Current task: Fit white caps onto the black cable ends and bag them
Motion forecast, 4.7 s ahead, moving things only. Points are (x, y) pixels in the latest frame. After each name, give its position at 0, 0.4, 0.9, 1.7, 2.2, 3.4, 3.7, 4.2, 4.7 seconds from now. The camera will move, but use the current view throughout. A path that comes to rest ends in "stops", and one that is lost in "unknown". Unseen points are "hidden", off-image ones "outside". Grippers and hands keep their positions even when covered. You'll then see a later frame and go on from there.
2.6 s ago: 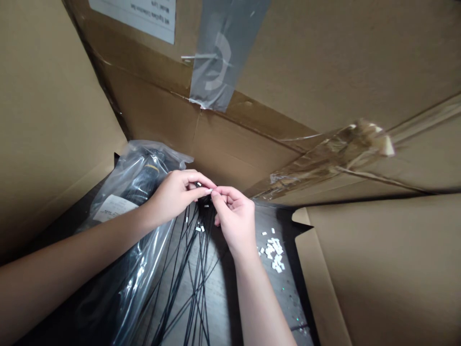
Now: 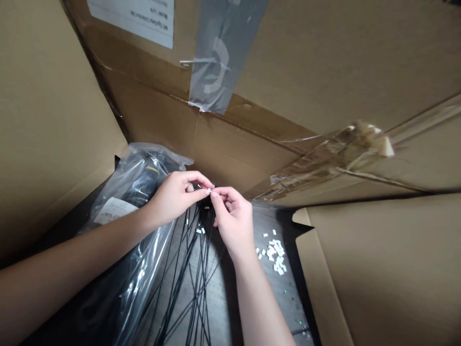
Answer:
thin black cable: (215, 267) (215, 259) (214, 263) (214, 264) (213, 264) (208, 257) (208, 257) (210, 258) (211, 263)

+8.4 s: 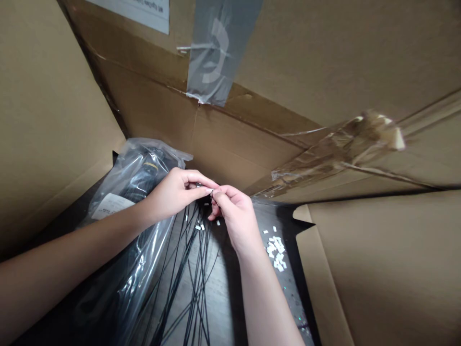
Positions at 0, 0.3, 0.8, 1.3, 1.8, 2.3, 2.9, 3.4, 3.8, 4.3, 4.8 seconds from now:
thin black cable: (214, 264) (216, 267) (216, 259) (218, 266) (217, 269) (217, 268) (224, 264) (219, 261) stops

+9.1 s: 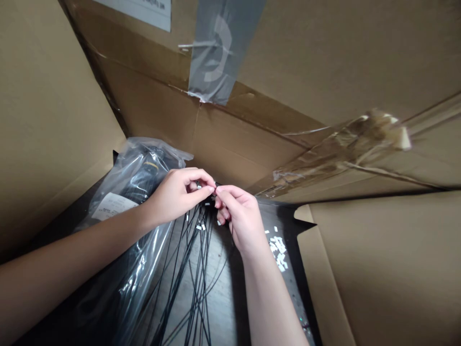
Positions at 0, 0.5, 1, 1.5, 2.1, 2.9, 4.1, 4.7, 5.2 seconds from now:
thin black cable: (223, 266) (220, 261) stops

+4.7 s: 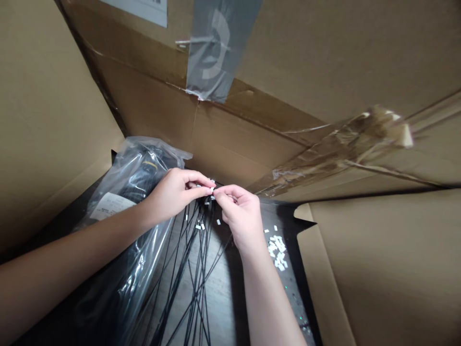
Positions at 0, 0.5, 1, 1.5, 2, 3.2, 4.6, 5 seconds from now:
thin black cable: (218, 256) (220, 258) (219, 258) (219, 258) (219, 259) (219, 262) stops

